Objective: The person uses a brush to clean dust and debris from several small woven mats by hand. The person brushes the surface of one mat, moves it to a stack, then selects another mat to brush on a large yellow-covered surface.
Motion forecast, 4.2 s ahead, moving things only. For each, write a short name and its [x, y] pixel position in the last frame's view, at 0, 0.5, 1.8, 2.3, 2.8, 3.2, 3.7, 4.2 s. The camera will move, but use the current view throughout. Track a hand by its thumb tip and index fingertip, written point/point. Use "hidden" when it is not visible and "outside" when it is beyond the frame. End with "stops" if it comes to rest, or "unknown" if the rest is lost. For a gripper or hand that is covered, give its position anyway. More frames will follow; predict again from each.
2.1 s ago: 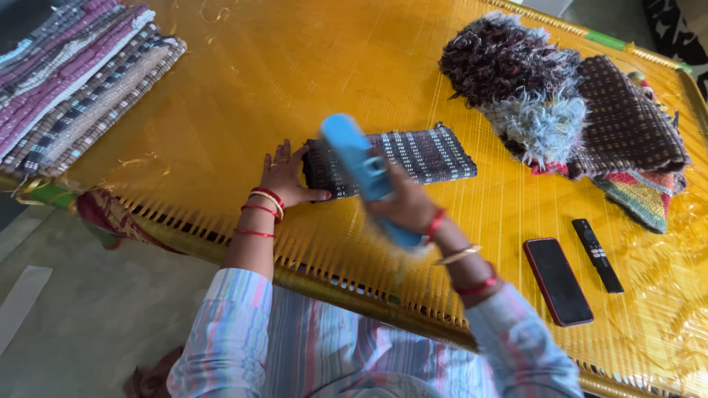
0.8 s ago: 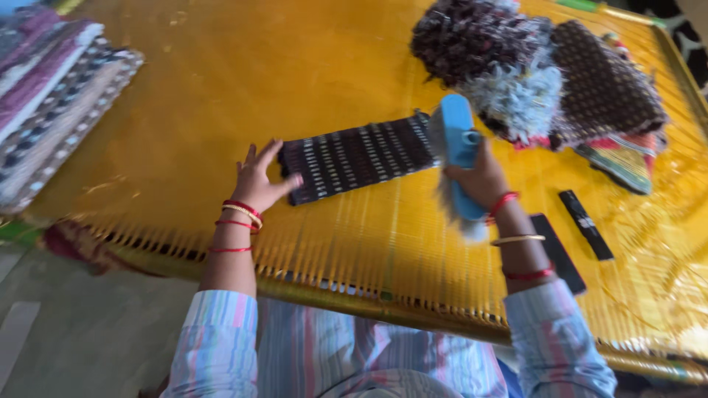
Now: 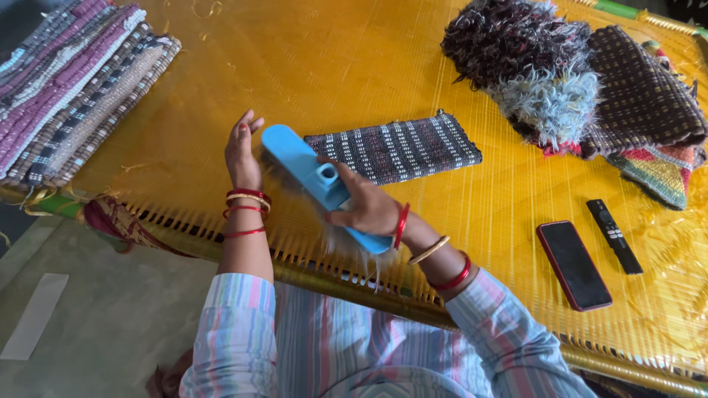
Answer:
blue brush with grey bristles: [324, 189] [513, 191] [505, 162] [350, 187] [507, 153] [399, 167] [430, 161] [542, 168]
left hand: [245, 124]/[251, 111] [337, 182]/[321, 144] [345, 194]/[307, 133] [263, 127]/[245, 112] [323, 153]/[314, 130] [330, 171]/[326, 142] [334, 172]/[327, 142] [340, 174]/[332, 142]
right hand: [331, 218]/[325, 158] [489, 207]/[503, 167] [485, 170]/[501, 133] [357, 215]/[354, 163] [482, 162]/[505, 129] [402, 189]/[413, 141] [430, 180]/[435, 144] [517, 178]/[543, 143]

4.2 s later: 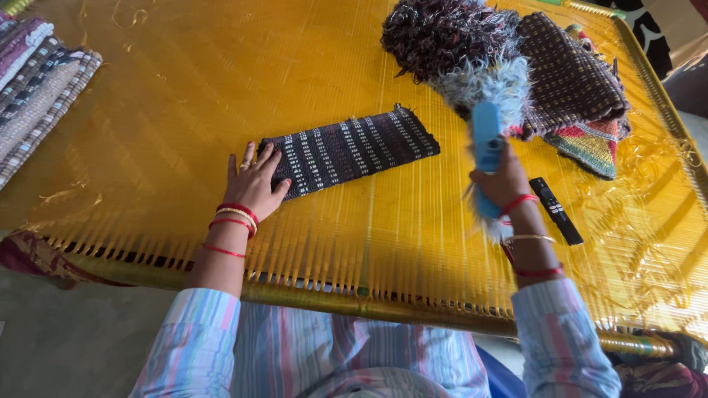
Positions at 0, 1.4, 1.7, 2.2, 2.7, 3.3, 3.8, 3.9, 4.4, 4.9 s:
blue brush with grey bristles: [488, 161] [362, 164] [379, 154] [323, 179] [345, 174] [180, 182] [328, 188] [268, 189] [364, 186] [200, 174]
folded black woven mat with white dashed stripes: [348, 150] [321, 146] [316, 143] [346, 152] [328, 152] [330, 150] [330, 157] [331, 154] [325, 148] [330, 151]
left hand: [290, 183]/[280, 151] [376, 157]/[351, 126] [390, 135]/[378, 133] [332, 158]/[318, 151] [364, 161]/[346, 149] [216, 161]/[187, 153] [336, 172]/[327, 155] [281, 166]/[265, 156] [372, 169]/[352, 148] [224, 151]/[205, 148]
right hand: [466, 173]/[487, 137] [415, 154]/[413, 137] [410, 166]/[409, 147] stops

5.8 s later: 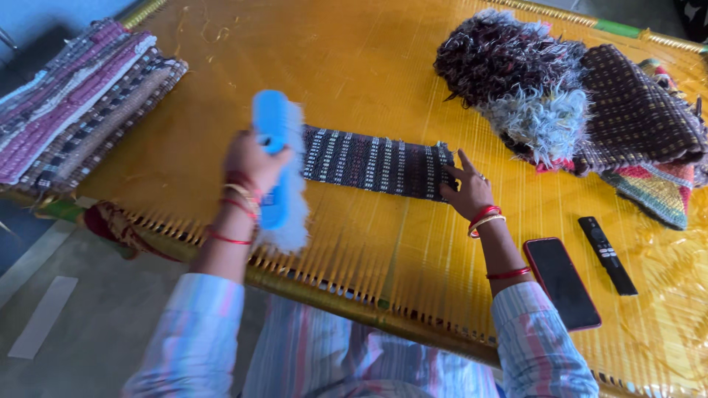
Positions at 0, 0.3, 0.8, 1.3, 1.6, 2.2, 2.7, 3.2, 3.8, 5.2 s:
blue brush with grey bristles: [275, 166] [334, 175] [336, 189] [335, 180] [329, 179] [352, 177] [449, 192] [418, 189] [520, 187] [489, 181]
folded black woven mat with white dashed stripes: [365, 163] [363, 166] [373, 164] [370, 164] [365, 163] [361, 162] [359, 163] [360, 163] [364, 155] [343, 146]
left hand: [289, 148]/[269, 144] [352, 160]/[322, 134] [286, 152]/[287, 140] [306, 168]/[303, 149] [303, 171]/[301, 150] [299, 168]/[297, 149] [300, 168]/[296, 147] [302, 172]/[293, 147] [355, 180]/[375, 161] [363, 185]/[357, 153]
right hand: [441, 189]/[445, 167] [402, 178]/[409, 152] [327, 166]/[360, 132] [317, 188]/[350, 133] [320, 189]/[334, 150] [351, 184]/[360, 147] [430, 193]/[448, 160] [409, 192]/[422, 160] [507, 190]/[535, 165] [480, 186]/[502, 158]

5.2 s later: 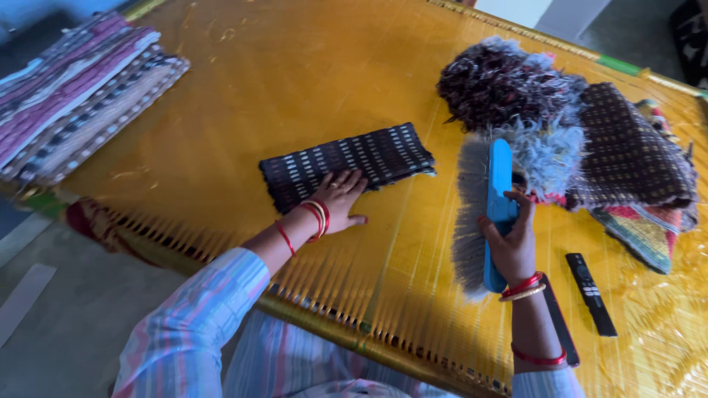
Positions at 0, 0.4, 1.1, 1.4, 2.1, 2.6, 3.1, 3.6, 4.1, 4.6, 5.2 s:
blue brush with grey bristles: [490, 216] [375, 201] [389, 184] [341, 185] [323, 196] [329, 212] [285, 212] [331, 196] [343, 192] [454, 171] [434, 186]
folded black woven mat with white dashed stripes: [347, 164] [333, 172] [336, 169] [341, 169] [337, 168] [330, 170] [331, 168] [339, 164] [348, 164] [337, 169] [332, 167]
left hand: [363, 204]/[361, 171] [281, 194]/[265, 158] [287, 208]/[265, 161] [286, 210]/[264, 161] [283, 213]/[251, 156] [272, 201]/[235, 148] [205, 166]/[202, 136] [283, 188]/[267, 156] [298, 202]/[271, 161] [299, 204]/[270, 162] [297, 208]/[271, 161]
right hand: [480, 219]/[505, 194] [364, 207]/[378, 173] [382, 186]/[388, 162] [333, 189]/[342, 161] [318, 205]/[321, 177] [322, 220]/[327, 187] [281, 222]/[284, 189] [329, 205]/[335, 176] [342, 194]/[346, 174] [430, 164]/[450, 143] [417, 178]/[433, 158]

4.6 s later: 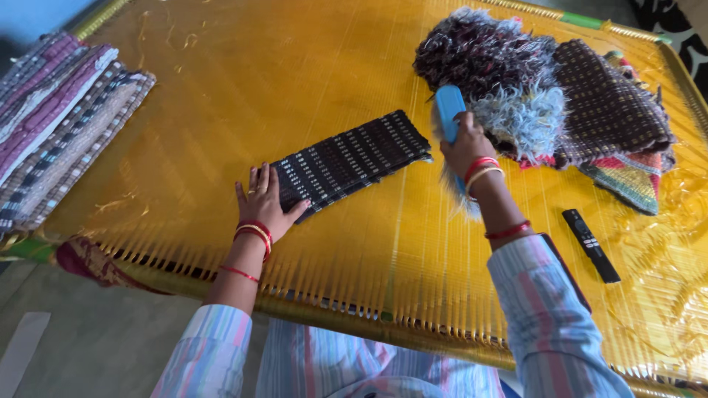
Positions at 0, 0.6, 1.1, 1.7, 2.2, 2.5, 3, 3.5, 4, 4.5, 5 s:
blue brush with grey bristles: [458, 146] [441, 164] [345, 191] [310, 241] [457, 175] [307, 193] [460, 152] [384, 171] [352, 164] [390, 203] [345, 174]
folded black woven mat with white dashed stripes: [347, 163] [345, 161] [340, 166] [340, 166] [333, 170] [342, 162] [340, 168] [332, 171] [376, 159] stops
left hand: [307, 204]/[270, 165] [307, 208]/[271, 164] [248, 172]/[223, 152] [217, 171]/[226, 158] [289, 203]/[260, 168] [294, 209]/[249, 166] [296, 208]/[250, 160] [294, 210]/[237, 154] [297, 208]/[287, 175] [307, 210]/[298, 179] [310, 211]/[303, 176]
right hand: [433, 143]/[449, 118] [423, 159]/[435, 136] [342, 195]/[338, 185] [314, 254]/[309, 216] [433, 173]/[446, 149] [306, 203]/[308, 169] [445, 146]/[461, 125] [373, 173]/[382, 144] [344, 165]/[357, 137] [389, 211]/[390, 183] [339, 183]/[347, 156]

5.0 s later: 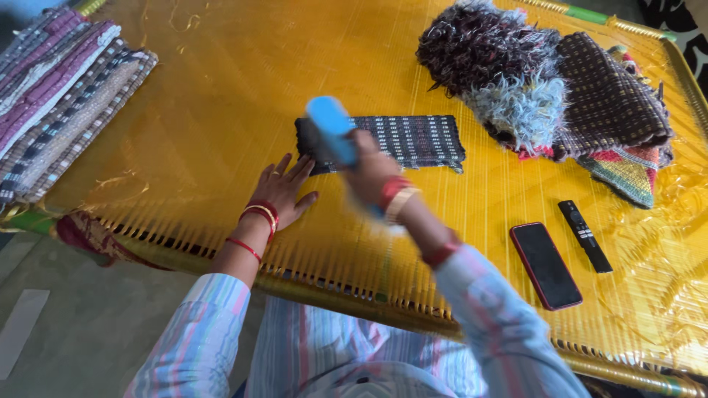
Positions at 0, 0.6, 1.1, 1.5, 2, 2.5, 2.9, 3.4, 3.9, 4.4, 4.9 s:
blue brush with grey bristles: [352, 158] [479, 160] [454, 178] [502, 165] [507, 171] [499, 173] [499, 171] [495, 173] [486, 179] stops
folded black woven mat with white dashed stripes: [382, 143] [382, 143] [385, 142] [390, 140] [393, 138] [392, 135] [390, 133] [387, 133] [317, 94] outside [19, 103]
left hand: [316, 195]/[309, 160] [320, 194]/[312, 159] [321, 191]/[314, 160] [336, 175]/[320, 161] [393, 165]/[401, 139] [398, 160]/[401, 156] [401, 160]/[406, 156] [399, 155]/[394, 154] [295, 115]/[322, 81] [29, 33]/[14, 7] [75, 109]/[87, 97]
right hand: [346, 167]/[354, 139] [463, 140]/[459, 144] [445, 186]/[453, 174] [502, 164]/[525, 145] [521, 164]/[527, 157] [515, 165]/[517, 156] [514, 163]/[517, 154] [510, 165]/[512, 157] [500, 170]/[500, 161] [493, 167]/[491, 164] [495, 165]/[490, 166]

